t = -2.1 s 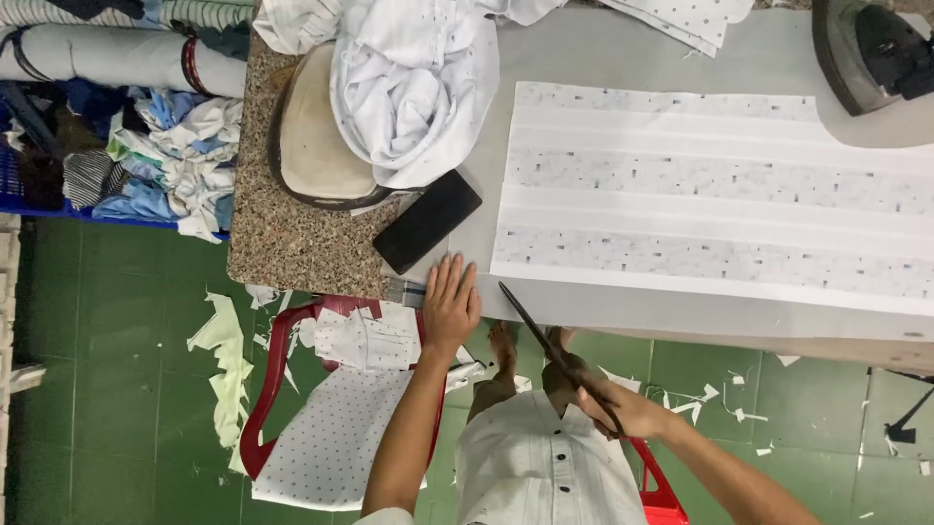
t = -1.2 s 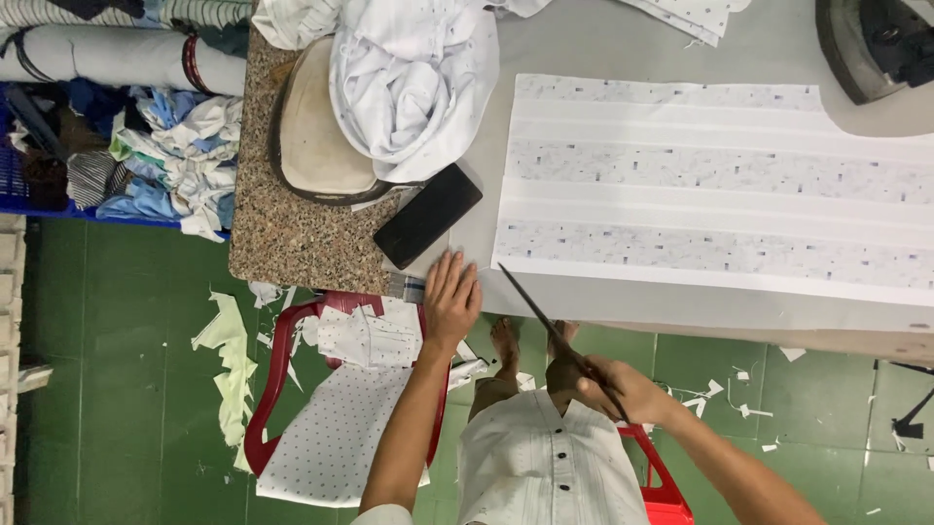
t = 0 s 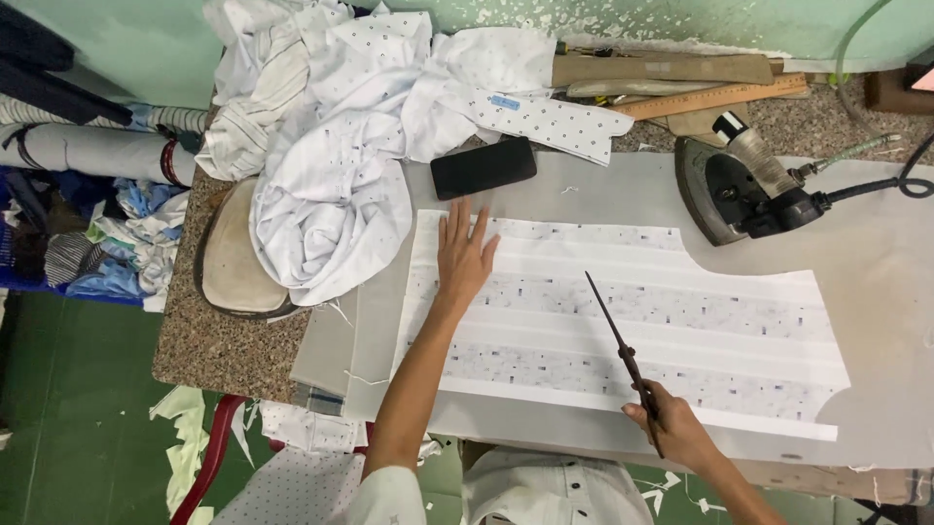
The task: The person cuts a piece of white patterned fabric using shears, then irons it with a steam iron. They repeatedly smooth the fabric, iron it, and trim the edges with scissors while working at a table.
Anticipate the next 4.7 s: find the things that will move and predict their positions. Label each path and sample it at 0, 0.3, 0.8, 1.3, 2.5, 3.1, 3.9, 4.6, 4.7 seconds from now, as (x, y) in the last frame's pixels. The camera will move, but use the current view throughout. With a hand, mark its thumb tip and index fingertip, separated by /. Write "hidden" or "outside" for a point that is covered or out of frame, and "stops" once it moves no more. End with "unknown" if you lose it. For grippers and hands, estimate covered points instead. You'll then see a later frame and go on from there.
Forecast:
large dark metal shears: (629, 357) (601, 374) (623, 418) (640, 411) (610, 426) (570, 448) (568, 441) (560, 440) (559, 441)
white patterned shirt panel: (620, 316) (603, 335) (486, 339) (466, 336) (446, 328) stops
left hand: (496, 236)/(485, 208) (460, 315)/(444, 281) (373, 327)/(355, 309) (444, 335)/(421, 303) (541, 389)/(526, 342) (534, 397)/(517, 348) stops
right hand: (627, 407)/(632, 395) (588, 422)/(593, 409) (606, 467)/(611, 448) (619, 454)/(621, 447) (600, 478)/(604, 466) (575, 495)/(562, 502) (566, 486)/(559, 486) (558, 484)/(555, 497) (558, 485)/(555, 499)

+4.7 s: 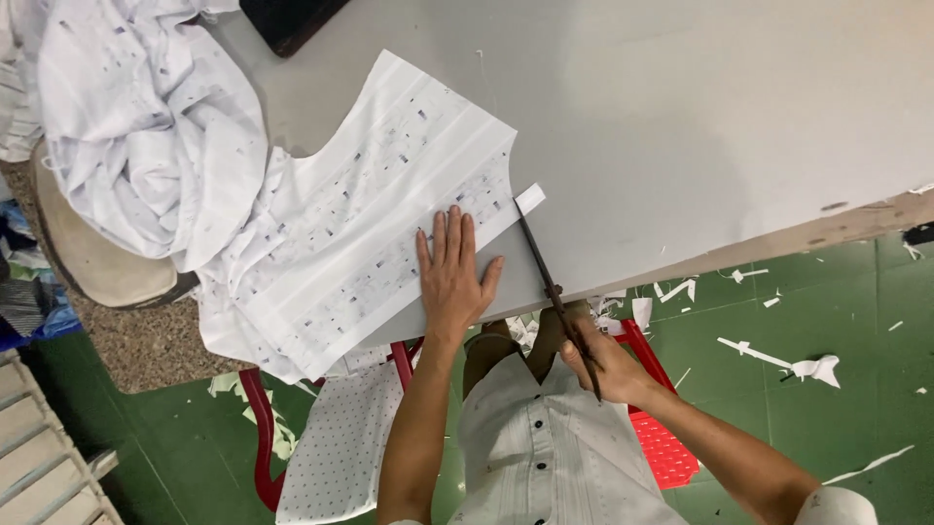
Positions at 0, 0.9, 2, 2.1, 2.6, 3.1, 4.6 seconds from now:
large dark metal shears: (555, 295) (551, 288) (530, 274) (527, 273) (518, 269) (598, 241) hidden
white patterned shirt panel: (385, 216) (385, 216) (385, 216) (385, 216) (385, 216) (385, 216) (319, 425)
left hand: (502, 256)/(470, 214) (504, 256)/(471, 212) (497, 251)/(466, 208) (495, 251)/(465, 209) (489, 250)/(464, 209) (489, 251)/(463, 211) (358, 489)/(354, 490)
right hand: (565, 342)/(569, 353) (560, 334)/(564, 348) (531, 324)/(527, 337) (526, 323)/(524, 337) (518, 319)/(514, 330) (572, 293)/(571, 280) outside

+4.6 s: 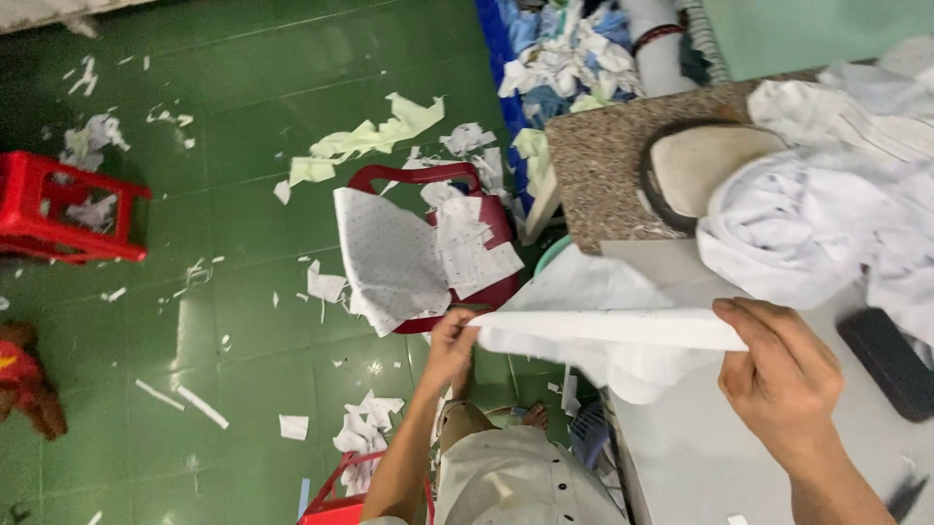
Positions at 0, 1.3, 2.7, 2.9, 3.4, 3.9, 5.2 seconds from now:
white patterned shirt panel: (601, 330) (394, 251) (453, 281) stops
left hand: (478, 325)/(479, 321) (406, 279)/(385, 252) (795, 524)/(822, 518) outside (695, 374)/(716, 343) (753, 342)/(768, 309) (875, 456)/(913, 429)
right hand: (767, 324)/(723, 311) (542, 279)/(562, 258) outside outside (928, 507)/outside (911, 320)/(933, 297) outside

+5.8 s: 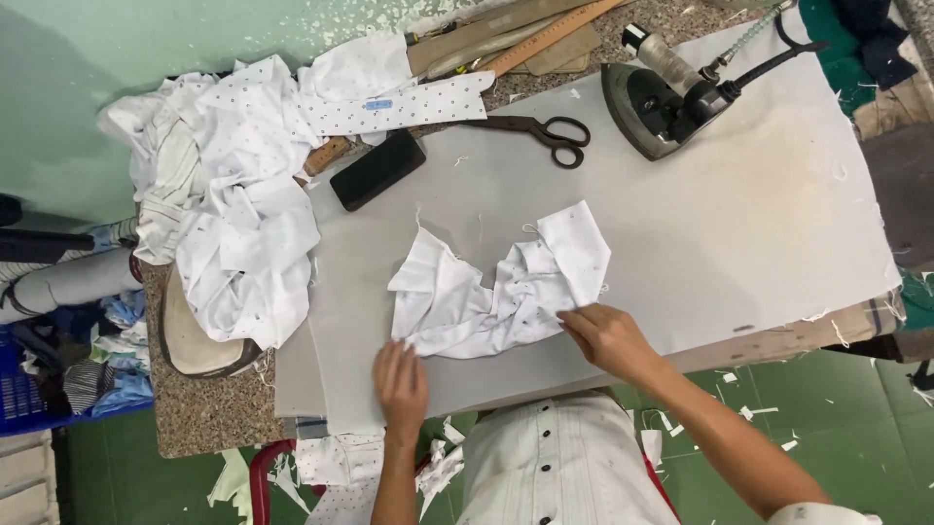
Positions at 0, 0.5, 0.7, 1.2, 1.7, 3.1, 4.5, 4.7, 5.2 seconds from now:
white shirt panel with blue writing: (496, 296) (502, 304) (498, 311) (506, 263) (473, 211) (519, 317) stops
steam iron: (661, 102) (661, 102) (661, 102) (661, 102) (661, 102) (661, 102) (428, 353) (374, 353) (469, 340)
left hand: (416, 358)/(414, 347) (458, 332)/(456, 327) (415, 340)/(418, 314) (307, 245)/(328, 230) (241, 300)/(246, 277) (445, 342)/(414, 319) (351, 399)/(319, 391) (341, 417)/(309, 410) (381, 359)/(342, 348)
right hand: (565, 325)/(560, 316) (550, 285)/(547, 278) (589, 320)/(598, 310) (680, 270)/(683, 249) (690, 219)/(692, 230) (650, 155)/(690, 86) (361, 398)/(373, 374) (303, 399)/(313, 374) (405, 369)/(419, 351)

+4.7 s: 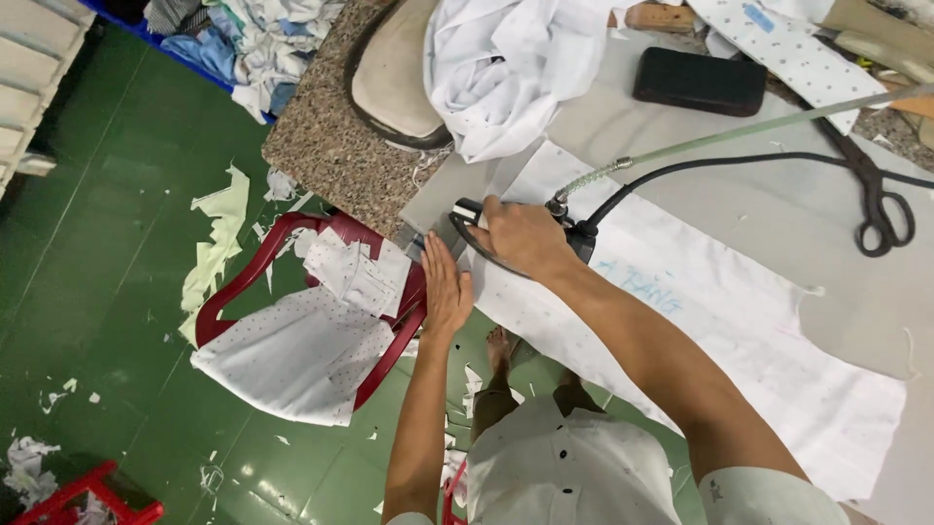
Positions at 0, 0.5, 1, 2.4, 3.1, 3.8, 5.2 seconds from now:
black rectangular block: (699, 82) (699, 82) (699, 82) (622, 285) (621, 343) stops
steam iron: (520, 238) (625, 307) (782, 327) (738, 258) (743, 255) (744, 255) (543, 237)
crumpled bundle of white fabric: (511, 70) (511, 70) (511, 70) (511, 70) (522, 34) outside outside
left hand: (466, 270)/(441, 238) (558, 259)/(538, 218) (619, 268)/(602, 226) (618, 321)/(621, 280) (550, 68)/(499, 99) (594, 236)/(592, 196) (489, 285)/(456, 259)
right hand: (475, 233)/(498, 218) (591, 292)/(614, 288) (768, 306)/(792, 301) (718, 229)/(744, 234) (724, 229)/(752, 232) (740, 236)/(769, 204) (503, 237)/(512, 208)

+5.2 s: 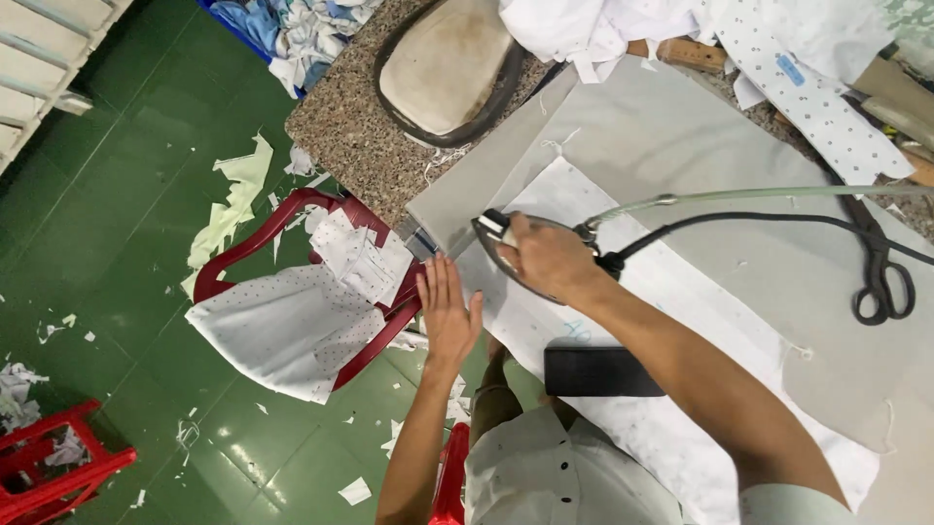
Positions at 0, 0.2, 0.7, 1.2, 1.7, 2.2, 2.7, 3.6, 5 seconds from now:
black rectangular block: (603, 370) (603, 370) (603, 370) (603, 370) (603, 370) (603, 370) (602, 373) (505, 265) (574, 212)
steam iron: (540, 254) (516, 240) (554, 189) (564, 176) (562, 179) (559, 182) (560, 182) (569, 160) (730, 300)
left hand: (481, 292)/(452, 262) (496, 272)/(461, 239) (507, 264)/(466, 234) (506, 265)/(466, 234) (502, 261)/(467, 234) (632, 472)/(678, 451) (630, 421)/(636, 363) (537, 277)/(520, 231) (583, 238)/(634, 208)
right hand: (499, 248)/(513, 221) (473, 237)/(495, 220) (514, 178)/(537, 167) (521, 167)/(545, 156) (521, 171)/(542, 151) (514, 165)/(545, 157) (515, 165)/(548, 157) (528, 154)/(554, 136) (697, 266)/(723, 276)

